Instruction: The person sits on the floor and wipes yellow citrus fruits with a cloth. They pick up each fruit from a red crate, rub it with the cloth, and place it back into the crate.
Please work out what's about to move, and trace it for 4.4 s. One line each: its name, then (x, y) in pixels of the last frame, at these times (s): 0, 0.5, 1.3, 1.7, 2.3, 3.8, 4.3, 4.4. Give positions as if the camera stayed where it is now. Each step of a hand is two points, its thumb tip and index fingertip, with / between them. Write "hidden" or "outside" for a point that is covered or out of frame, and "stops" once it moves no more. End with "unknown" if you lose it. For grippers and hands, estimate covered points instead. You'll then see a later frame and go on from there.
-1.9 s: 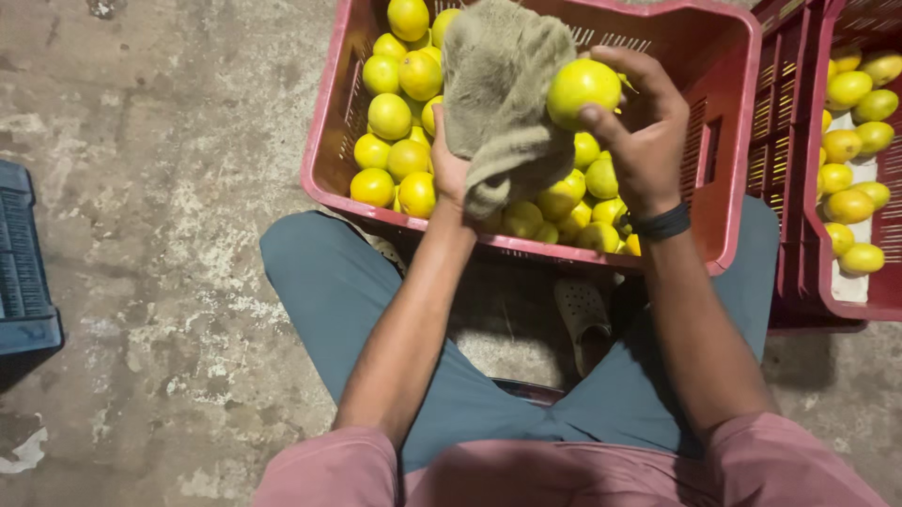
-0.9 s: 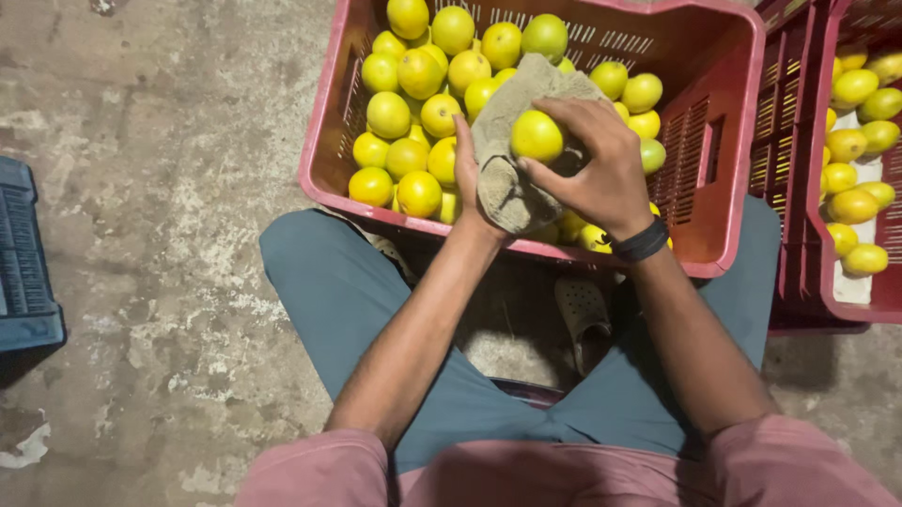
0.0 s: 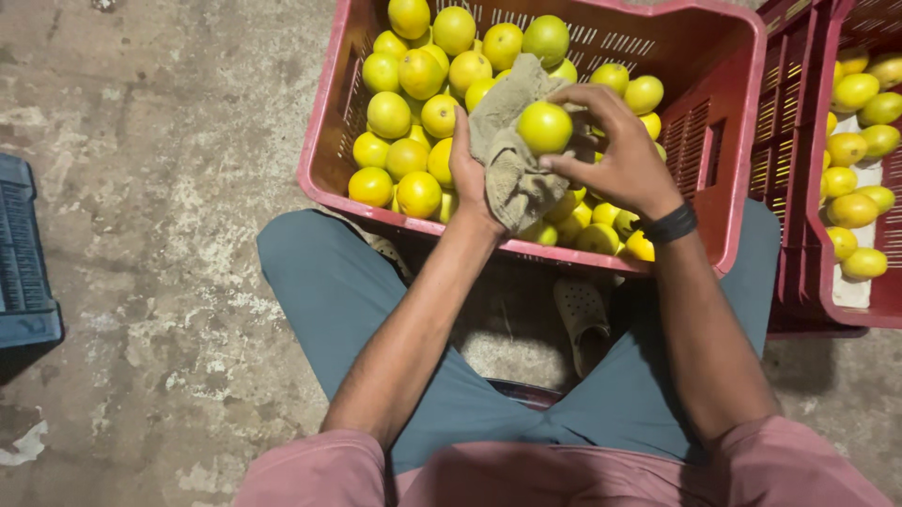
beige cloth: (513, 148) (535, 158) (527, 157) (524, 153) (522, 150) (512, 121) (524, 137) (526, 135)
yellow citrus fruit: (544, 127) (552, 133) (542, 126) (552, 114) (555, 131) hidden (876, 224) (876, 224)
left hand: (456, 106)/(535, 92) (480, 115)/(537, 102) (486, 115)/(534, 104) (486, 110)/(539, 98) (489, 113)/(533, 104) (426, 90)/(504, 72) (454, 82)/(545, 89) (458, 79)/(547, 84)
right hand: (544, 167)/(554, 109) (566, 123)/(571, 83) (563, 140)/(574, 68) (561, 142)/(574, 86) (545, 152)/(545, 103) (889, 65)/(886, 56) (550, 176)/(530, 114) (549, 164)/(536, 128)

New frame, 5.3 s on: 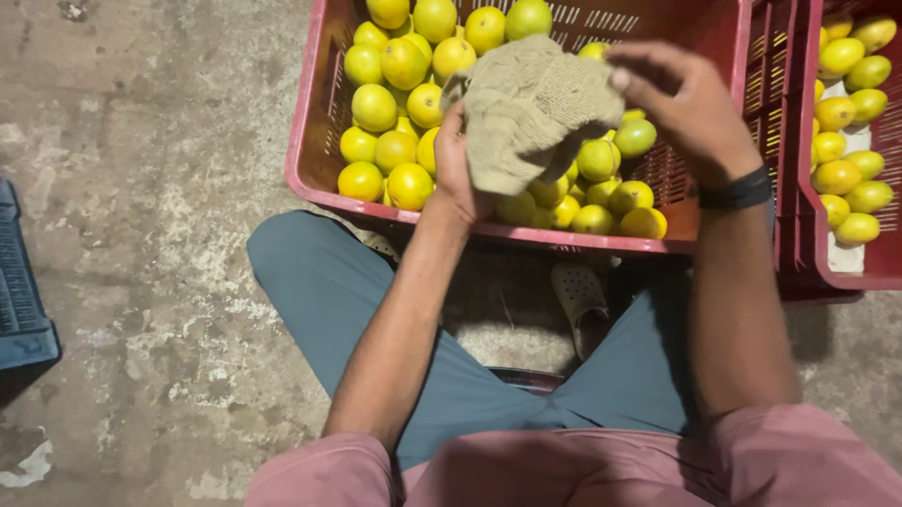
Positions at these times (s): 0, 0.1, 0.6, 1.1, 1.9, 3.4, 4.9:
beige cloth: (533, 110) (537, 116) (548, 132) (521, 120) (537, 145) (560, 148) (537, 153)
left hand: (465, 102)/(517, 86) (473, 103)/(520, 85) (466, 103)/(527, 107) (445, 99)/(521, 90) (468, 89)/(534, 83) (496, 105)/(508, 101) (479, 123)/(533, 93)
right hand: (611, 80)/(605, 51) (588, 122)/(581, 78) (610, 123)/(580, 85) (533, 164)/(522, 129) (576, 110)/(571, 109) (594, 118)/(593, 103) (494, 157)/(496, 94)

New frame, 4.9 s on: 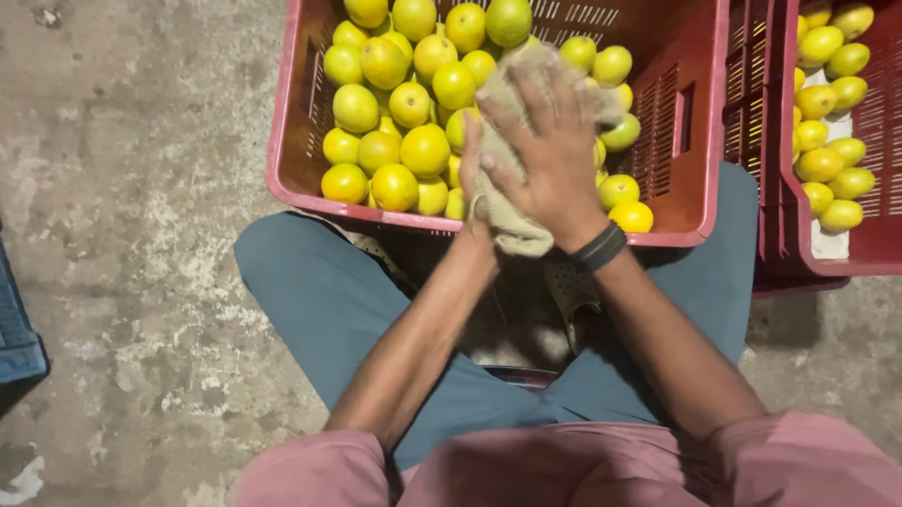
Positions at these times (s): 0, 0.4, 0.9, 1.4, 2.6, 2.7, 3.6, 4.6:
beige cloth: (524, 148) (496, 143) (464, 118) (476, 137) (483, 162) (483, 160) (490, 169) (491, 157)
yellow citrus fruit: (578, 54) (578, 54) (587, 53) (544, 74) (500, 150) (501, 141) (495, 145) (501, 100)
left hand: (466, 118)/(520, 85) (422, 118)/(497, 91) (385, 105)/(451, 69) (408, 115)/(473, 81) (439, 117)/(481, 90) (440, 114)/(487, 87) (455, 114)/(500, 95) (445, 107)/(494, 81)
right hand: (480, 154)/(480, 89) (578, 69)/(546, 36) (578, 65)/(581, 35) (545, 106)/(552, 51) (502, 176)/(490, 115) (502, 168)/(495, 103) (518, 148)/(515, 106) (506, 144)/(524, 77)

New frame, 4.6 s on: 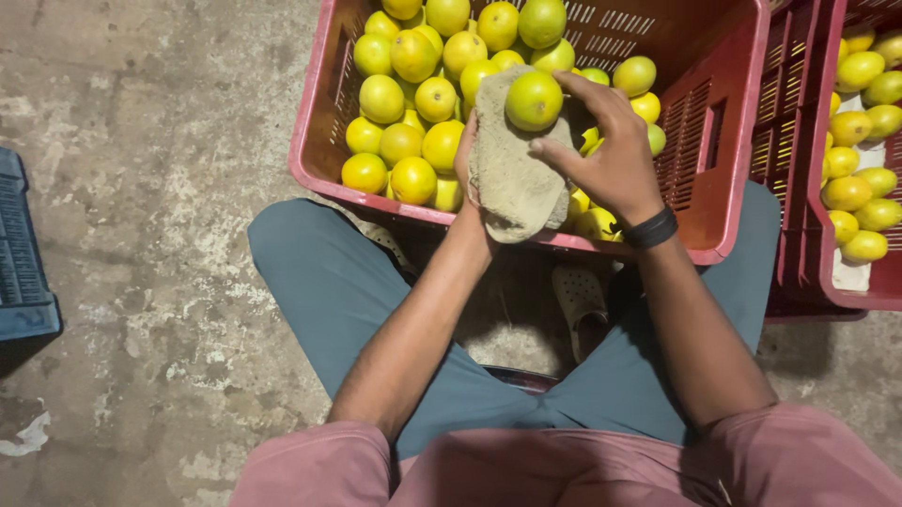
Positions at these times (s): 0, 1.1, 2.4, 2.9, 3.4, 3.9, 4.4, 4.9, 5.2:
beige cloth: (517, 158) (518, 167) (506, 140) (523, 151) (523, 156) (514, 154) stops
yellow citrus fruit: (534, 101) (540, 165) (523, 142) (557, 112) (559, 119) (545, 150) (537, 136) (547, 128) (543, 137)
left hand: (476, 105)/(528, 82) (487, 118)/(526, 99) (461, 94)/(515, 72) (480, 102)/(544, 81) (484, 111)/(535, 88) (482, 107)/(533, 85) stops
right hand: (536, 145)/(560, 80) (529, 183)/(532, 135) (517, 174)/(535, 113) (568, 123)/(579, 76) (551, 139)/(567, 83) (546, 162)/(549, 112) (532, 164)/(555, 107) (536, 161)/(562, 97) (545, 167)/(558, 110)

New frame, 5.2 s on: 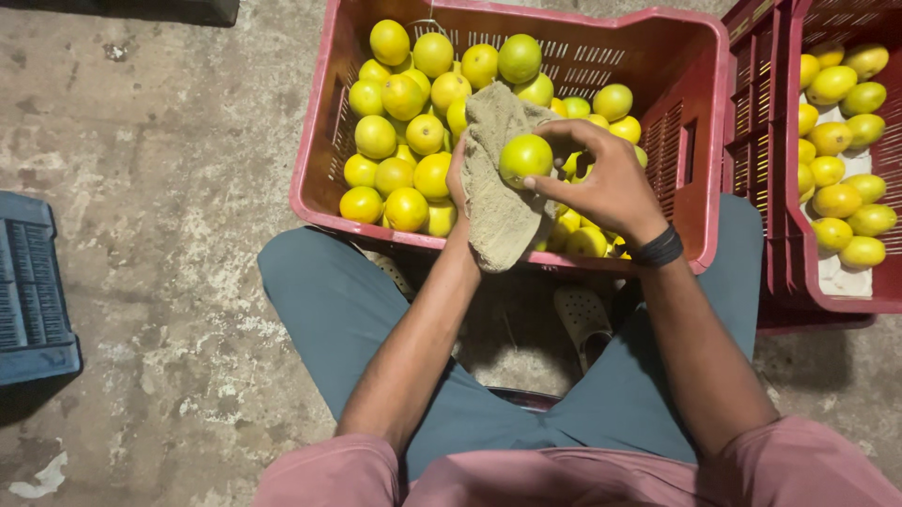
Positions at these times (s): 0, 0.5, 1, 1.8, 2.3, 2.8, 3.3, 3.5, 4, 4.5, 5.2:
beige cloth: (500, 183) (497, 190) (498, 183) (484, 149) (534, 150) (453, 125) (460, 129) (505, 142) (514, 134) (506, 158) (503, 135)
yellow citrus fruit: (526, 161) (538, 178) (879, 217) hidden hidden hidden hidden hidden hidden hidden hidden
large yellow-green citrus fruit: (519, 58) (519, 58) (519, 58) (519, 58) (519, 58) (537, 58) (562, 93) (589, 103) (518, 167) (518, 147) (504, 163)
left hand: (467, 132)/(515, 119) (477, 133)/(521, 126) (472, 133)/(523, 126) (437, 120)/(495, 102) (468, 139)/(523, 117) (388, 133)/(435, 97) (392, 134)/(449, 102) (437, 131)/(495, 110) (468, 131)/(512, 118) (473, 132)/(516, 116) (457, 136)/(497, 117)
right hand: (529, 187)/(538, 136) (548, 187)/(543, 149) (890, 156)/(802, 110) (622, 120)/(626, 78) (564, 131)/(569, 107) (548, 71)/(545, 33) (550, 114)/(566, 64) (586, 131)/(613, 79) (528, 174)/(533, 138) (518, 178)/(520, 122) (496, 192)/(507, 130)

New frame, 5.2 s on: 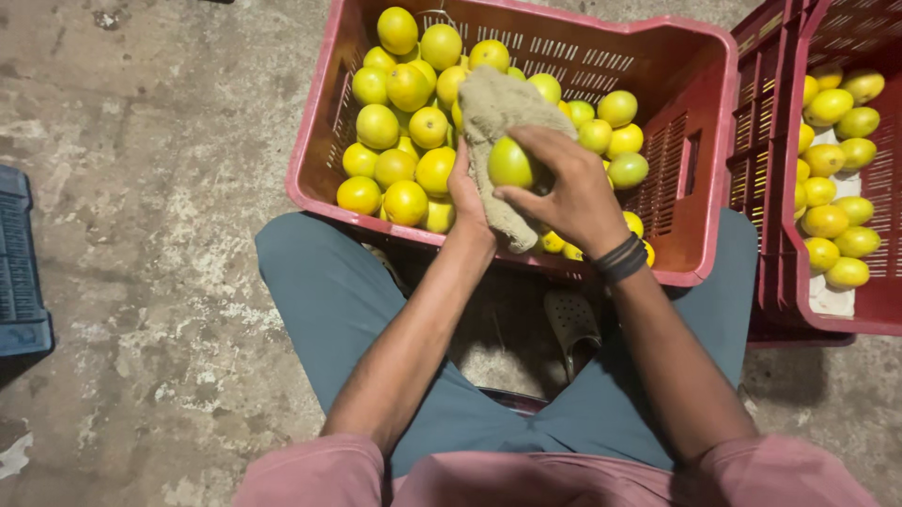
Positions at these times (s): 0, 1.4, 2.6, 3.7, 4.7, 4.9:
large yellow-green citrus fruit: (513, 163) (518, 152) (517, 139) (519, 159) stops
right hand: (501, 192)/(515, 129) (508, 178)/(524, 124) (508, 165)/(520, 104) (520, 174)/(523, 129) (506, 189)/(520, 136) (535, 151)/(544, 123)

